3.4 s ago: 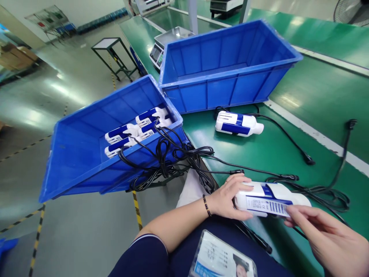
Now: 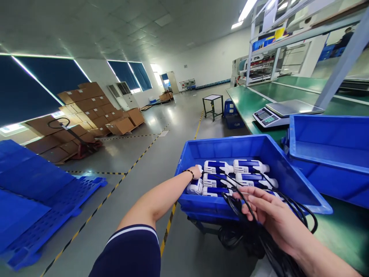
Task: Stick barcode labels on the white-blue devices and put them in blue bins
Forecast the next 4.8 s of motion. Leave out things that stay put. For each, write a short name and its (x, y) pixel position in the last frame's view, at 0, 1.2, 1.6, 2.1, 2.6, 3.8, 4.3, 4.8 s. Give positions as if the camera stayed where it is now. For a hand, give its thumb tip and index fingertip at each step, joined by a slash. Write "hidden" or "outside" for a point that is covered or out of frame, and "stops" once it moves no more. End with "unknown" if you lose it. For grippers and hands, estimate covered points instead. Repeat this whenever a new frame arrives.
bundle of black cables: (262, 231) (257, 245) (256, 246) (253, 255) (252, 258) (265, 256) (261, 251) (291, 250)
left hand: (205, 168)/(202, 165) (248, 250)/(256, 246) (231, 251)/(231, 234) (262, 275)/(272, 264) (244, 262)/(266, 266) (229, 232)/(243, 239) (237, 243)/(256, 254) (262, 229)/(302, 221)
right hand: (248, 196)/(240, 191) (261, 237)/(261, 227) (292, 262)/(286, 239) outside/(266, 263) (282, 254)/(277, 245) outside/(261, 258) outside/(259, 249) (317, 233)/(276, 197)

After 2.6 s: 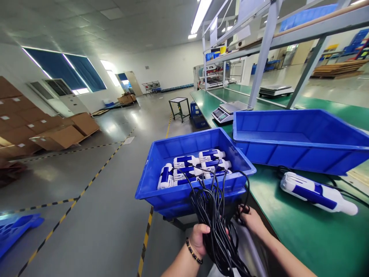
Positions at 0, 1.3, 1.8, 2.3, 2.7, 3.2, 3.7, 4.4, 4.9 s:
bundle of black cables: (218, 227) (216, 219) (218, 216) (223, 206) (210, 137) (194, 134) (200, 147) (276, 155) (276, 155)
left hand: (209, 230)/(225, 225) (198, 213)/(210, 215) (205, 219)/(220, 223) (213, 195)/(239, 182) (192, 135)/(204, 135) (201, 137)/(200, 144) (203, 156)/(201, 144) (191, 136)/(191, 133) unknown
right hand: (237, 215)/(234, 211) (226, 237)/(222, 223) (230, 237)/(220, 216) (238, 181)/(222, 169) (243, 165)/(231, 167) (212, 135)/(214, 135) (219, 152)/(219, 149) outside unknown

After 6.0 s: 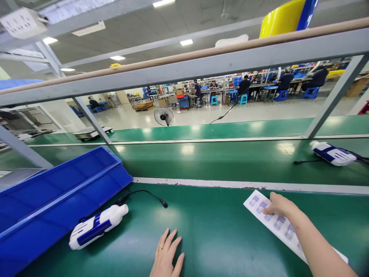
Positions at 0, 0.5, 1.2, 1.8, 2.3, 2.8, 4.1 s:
white-blue device: (333, 154) (333, 154) (333, 154) (333, 154) (333, 154) (333, 154) (237, 158)
barcode label sheet: (288, 229) (291, 228) (218, 249) (210, 257) (214, 251) (208, 245) (257, 202)
barcode label: hidden hidden hidden hidden hidden (184, 242) (247, 143)
left hand: (179, 252)/(182, 238) (179, 229)/(180, 217) (182, 244)/(181, 220) (179, 234)/(182, 231) (175, 227)/(173, 235) (175, 232)/(173, 235) (183, 229)/(184, 224)
right hand: (264, 206)/(269, 205) (274, 195)/(279, 202) (199, 223)/(204, 226) (179, 230)/(180, 234) (179, 229)/(178, 233) (186, 246)/(181, 249) (231, 158)/(249, 148)

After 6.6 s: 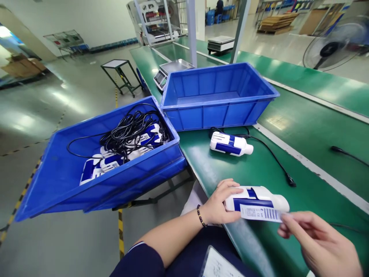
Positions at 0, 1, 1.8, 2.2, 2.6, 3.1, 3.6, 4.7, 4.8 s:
white-blue device: (257, 202) (256, 201) (256, 201) (256, 201) (255, 200) (252, 200) (254, 195) (247, 175) (247, 175)
barcode label: (261, 214) (254, 209) (255, 207) (254, 207) (250, 203) hidden hidden hidden hidden
left hand: (244, 219)/(244, 193) (236, 217)/(245, 193) (241, 204)/(244, 194) (244, 220)/(244, 192) (240, 219)/(241, 189) (242, 216)/(245, 191) (255, 216)/(269, 208) (322, 253)/(307, 248) (329, 256)/(316, 241)
right hand: (278, 217)/(280, 219) (268, 212)/(273, 212) stops

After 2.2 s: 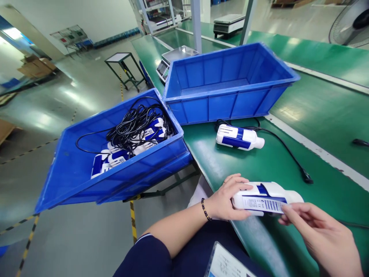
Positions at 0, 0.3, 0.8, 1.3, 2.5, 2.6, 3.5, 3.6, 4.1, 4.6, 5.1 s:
white-blue device: (267, 199) (264, 198) (259, 197) (261, 190) (256, 171) (256, 171) (251, 180) (252, 185) (257, 226) (262, 230) (262, 230)
white-blue device: (239, 138) (239, 138) (239, 138) (239, 138) (239, 138) (239, 138) (248, 142) (244, 142) (268, 178) stops
barcode label: (264, 205) (259, 200) hidden hidden hidden hidden (257, 173) (257, 177) (259, 224) (268, 226) (278, 229)
barcode label: hidden hidden hidden hidden hidden hidden (304, 150) (313, 152) (292, 188) (290, 193) (266, 187)
left hand: (253, 219)/(254, 190) (248, 217)/(250, 186) (251, 214)/(254, 188) (265, 216)/(282, 208) (340, 256)/(322, 249) (350, 260)/(335, 243) (246, 154)/(242, 138) (243, 149)/(241, 140) (254, 195)/(261, 166) (258, 194)/(251, 170) (246, 192)/(253, 169)

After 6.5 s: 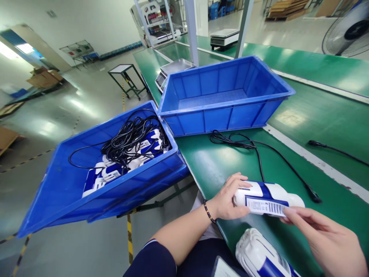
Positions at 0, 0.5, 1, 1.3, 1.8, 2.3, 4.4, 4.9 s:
white-blue device: (268, 199) (268, 198) (269, 198) (269, 199) (270, 200) (283, 202) (266, 242) (266, 242)
empty blue bin: (222, 97) (222, 97) (222, 97) (222, 97) (222, 97) (222, 97) (75, 68) outside
barcode label: (267, 206) (266, 206) (266, 206) (267, 206) (267, 207) hidden (262, 222) (262, 222)
left hand: (253, 215)/(251, 188) (251, 214)/(252, 189) (255, 211)/(251, 188) (252, 202)/(251, 189) (251, 218)/(252, 188) (250, 212)/(249, 182) (49, 105)/(28, 99) outside
right hand: (286, 209)/(285, 212) (285, 209)/(284, 210) (287, 210)/(285, 213) (285, 210)/(284, 213) (299, 215)/(301, 208) (217, 197)/(222, 167) unknown

